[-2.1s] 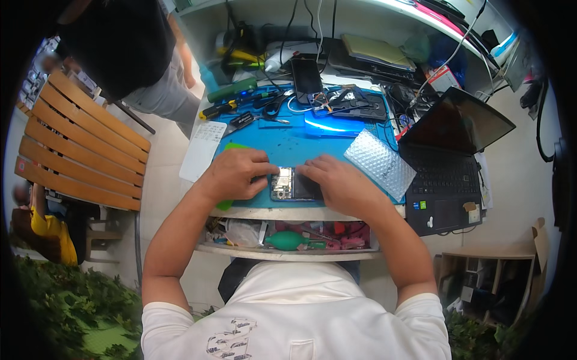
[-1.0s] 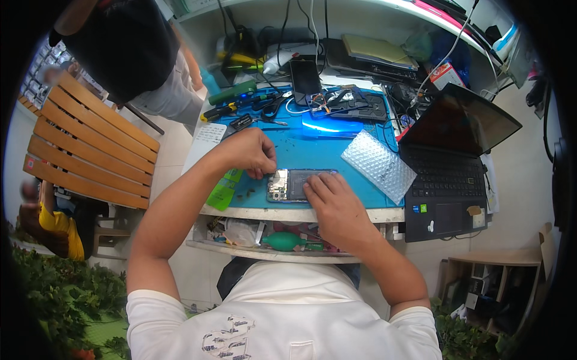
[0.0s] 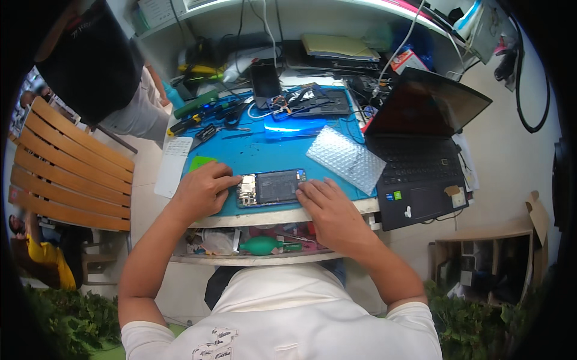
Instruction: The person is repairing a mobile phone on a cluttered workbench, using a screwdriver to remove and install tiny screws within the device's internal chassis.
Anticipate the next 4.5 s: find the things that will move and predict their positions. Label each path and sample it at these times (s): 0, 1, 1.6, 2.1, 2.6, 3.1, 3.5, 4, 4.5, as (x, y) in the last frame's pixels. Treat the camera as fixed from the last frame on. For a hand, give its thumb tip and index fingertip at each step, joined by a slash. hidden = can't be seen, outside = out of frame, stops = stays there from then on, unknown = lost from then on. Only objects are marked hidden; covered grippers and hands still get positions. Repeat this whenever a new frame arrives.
opened smartphone body: (271, 188) (284, 187) (273, 188) stops
dark blue phone midframe: (296, 100) (296, 100) (302, 102) (300, 100) (278, 144) (274, 170) (277, 183) stops
left hand: (223, 190)/(238, 181) (281, 213)/(275, 181) (290, 124)/(291, 90) (279, 118)/(288, 77) (256, 170)/(269, 115) (235, 162)/(239, 156) (241, 172)/(245, 169) stops
right hand: (315, 216)/(301, 192) (292, 204)/(290, 189) (331, 213)/(336, 208) (345, 161)/(347, 153) (314, 135)/(312, 142) (312, 160)/(308, 165) (317, 167)/(319, 164) (272, 226)/(265, 208) (263, 230)/(258, 206)

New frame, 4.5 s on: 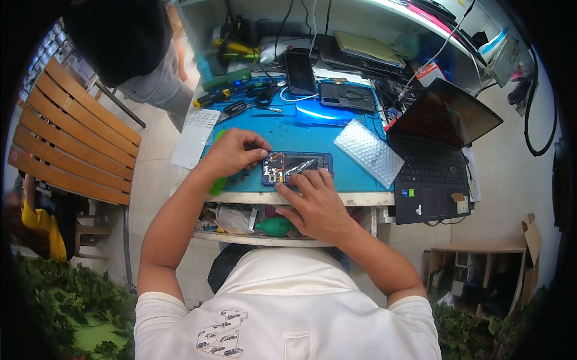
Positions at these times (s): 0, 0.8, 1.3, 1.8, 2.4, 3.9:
left hand: (266, 154)/(268, 151) (265, 160)/(266, 152) (264, 164)/(266, 155) (265, 189)/(267, 156) (260, 189)/(262, 170) (217, 96)/(216, 90)

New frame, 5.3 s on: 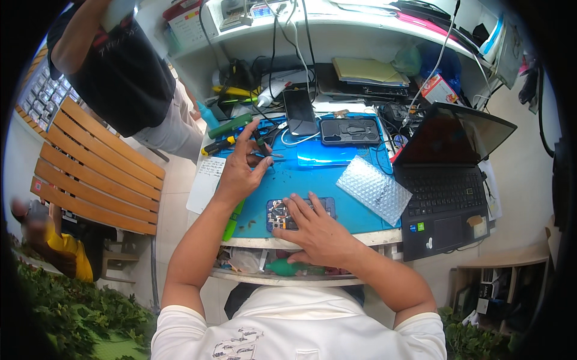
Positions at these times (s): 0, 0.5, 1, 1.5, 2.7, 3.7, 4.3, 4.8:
black and green precision screwdriver: (262, 146) (260, 143) (247, 156) (240, 181) (251, 183) (264, 188) (245, 179) (259, 151)
left hand: (270, 161)/(255, 121) (271, 160)/(252, 121) (263, 169)/(236, 131) (256, 193)/(225, 159) (266, 195)/(243, 165) (269, 193)/(276, 179) (254, 186)/(254, 137) (273, 165)/(250, 125)

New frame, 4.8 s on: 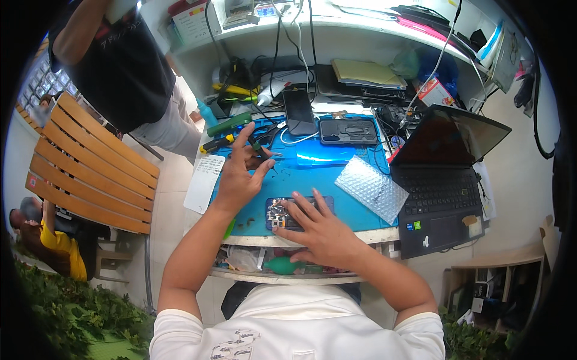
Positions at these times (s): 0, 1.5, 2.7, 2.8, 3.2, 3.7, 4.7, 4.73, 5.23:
black and green precision screwdriver: (258, 149) (238, 193) (239, 193) (240, 193) (244, 195) (244, 195) (262, 219) stops
left hand: (272, 164)/(250, 123) (257, 199)/(227, 168) (259, 199)/(228, 168) (259, 201)/(230, 169) (262, 203)/(235, 169) (263, 204)/(236, 170) (265, 227)/(268, 217) (264, 226)/(267, 215) (268, 225)/(275, 215)

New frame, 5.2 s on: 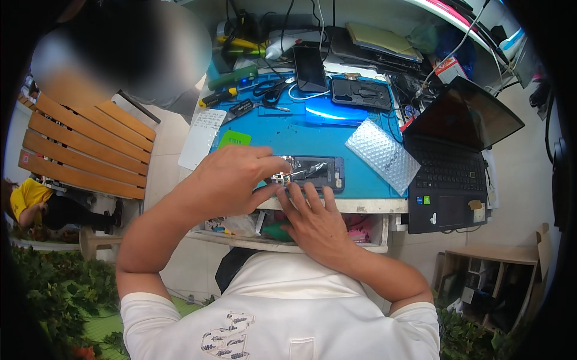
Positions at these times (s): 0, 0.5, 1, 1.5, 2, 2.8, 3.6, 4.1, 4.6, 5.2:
black and green precision screwdriver: (262, 181) (265, 178) (258, 176) (258, 182) (285, 151) (315, 178) (313, 154) (263, 93) stops
left hand: (272, 184)/(281, 173) (270, 183)/(282, 173) (268, 176)/(276, 170) (269, 182)/(285, 171) (293, 170)/(306, 136) (310, 184)/(332, 179) (311, 163)/(325, 156) (270, 90)/(272, 91) (276, 103)/(261, 71) (279, 104)/(263, 70)
right hand: (287, 227)/(282, 191) (288, 229)/(284, 194) (291, 236)/(295, 195) (320, 224)/(324, 194) (342, 194)/(346, 183) stops

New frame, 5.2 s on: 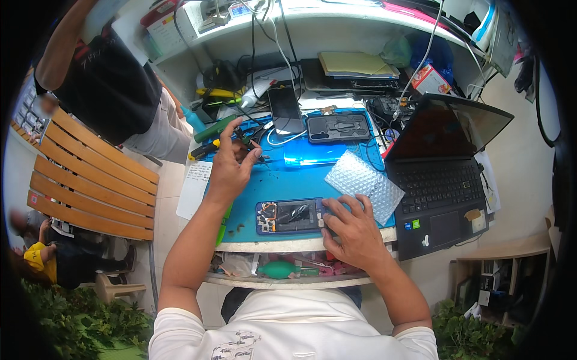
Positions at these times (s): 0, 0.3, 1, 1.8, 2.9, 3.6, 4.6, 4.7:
black and green precision screwdriver: (247, 143) (261, 156) (281, 153) (274, 154) (301, 160) (301, 161) (295, 169) (295, 169)
left hand: (259, 151)/(240, 121) (275, 165)/(252, 127) (297, 164)/(276, 127) (288, 162)/(266, 127) (322, 169)/(300, 137) (323, 170)/(301, 139) (307, 176)/(287, 140) (307, 176)/(287, 141)
right hand: (326, 232)/(330, 222) (322, 231)/(329, 222) (309, 192)/(312, 182) (309, 184)/(307, 180) (322, 225)/(323, 213) stops

